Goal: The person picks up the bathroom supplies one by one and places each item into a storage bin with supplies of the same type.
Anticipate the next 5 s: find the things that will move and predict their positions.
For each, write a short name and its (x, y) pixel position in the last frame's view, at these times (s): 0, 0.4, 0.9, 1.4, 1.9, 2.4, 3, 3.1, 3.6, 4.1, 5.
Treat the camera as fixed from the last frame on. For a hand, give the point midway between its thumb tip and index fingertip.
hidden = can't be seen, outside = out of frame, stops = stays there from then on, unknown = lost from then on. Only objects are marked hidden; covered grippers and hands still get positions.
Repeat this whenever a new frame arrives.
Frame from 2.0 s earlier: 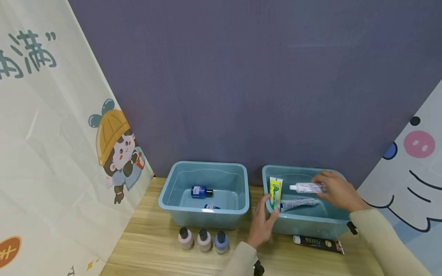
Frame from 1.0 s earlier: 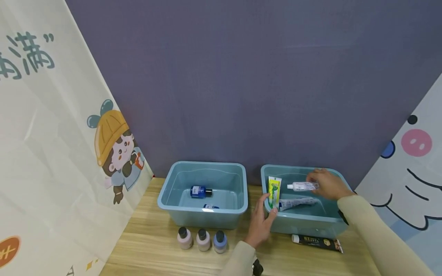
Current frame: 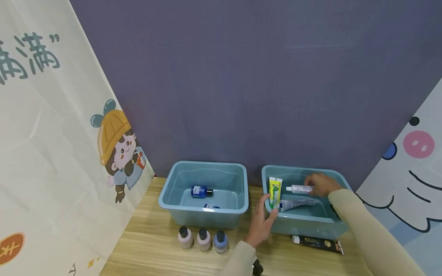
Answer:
white and blue toothpaste tube: (303, 189) (300, 190) (296, 187) (298, 192) (302, 178) stops
left hand: (276, 202) (276, 203) (275, 200) (277, 204) (279, 188) (279, 184) (279, 184) (279, 191) stops
right hand: (313, 193) (311, 194) (307, 192) (308, 196) (304, 174) (305, 165) (313, 170) (318, 179) (325, 190) (327, 203) (322, 221)

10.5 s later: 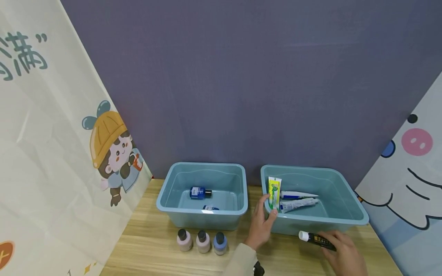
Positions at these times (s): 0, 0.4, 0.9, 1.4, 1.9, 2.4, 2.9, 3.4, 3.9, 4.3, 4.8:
black toothpaste tube with white cap: (323, 242) (323, 241) (324, 237) (324, 234) (325, 232) (326, 228) (327, 222) (326, 215) (324, 208) (322, 202) (320, 195)
right hand: (324, 246) (324, 244) (324, 242) (319, 235) (327, 234) (330, 231) (330, 225) (324, 216) (327, 212) (320, 203) (323, 198)

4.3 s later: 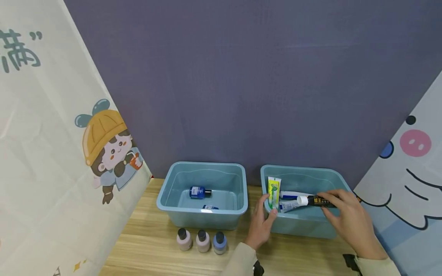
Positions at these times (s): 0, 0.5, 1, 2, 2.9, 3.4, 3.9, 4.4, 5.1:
black toothpaste tube with white cap: (321, 202) (320, 195) (319, 190) (314, 184) (309, 192) (308, 190) (305, 193) (310, 188) (306, 220)
left hand: (275, 203) (275, 203) (275, 203) (275, 203) (274, 210) (274, 210) (274, 209) (276, 203) (273, 212)
right hand: (319, 202) (322, 198) (320, 192) (315, 185) (311, 193) (311, 192) (311, 195) (312, 190) (311, 195)

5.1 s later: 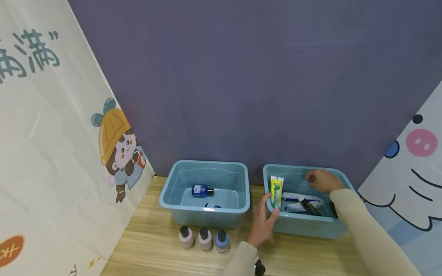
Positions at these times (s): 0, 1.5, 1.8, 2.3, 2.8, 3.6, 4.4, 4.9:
left hand: (277, 202) (276, 201) (276, 201) (273, 203) (275, 231) (241, 247) (190, 232) (187, 230)
right hand: (311, 185) (312, 203) (314, 209) (305, 220) (295, 234) (267, 229) (249, 199) (246, 195)

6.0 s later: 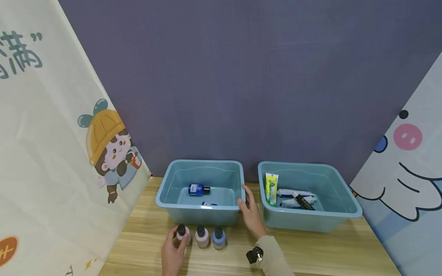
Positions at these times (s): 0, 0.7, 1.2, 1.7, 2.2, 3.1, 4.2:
pink bottle with black cap: (183, 235) (183, 234) (182, 234) (181, 231) (180, 228) (178, 222) (176, 212)
left hand: (184, 233) (184, 232) (182, 232) (181, 228) (179, 225) (178, 218) (176, 208)

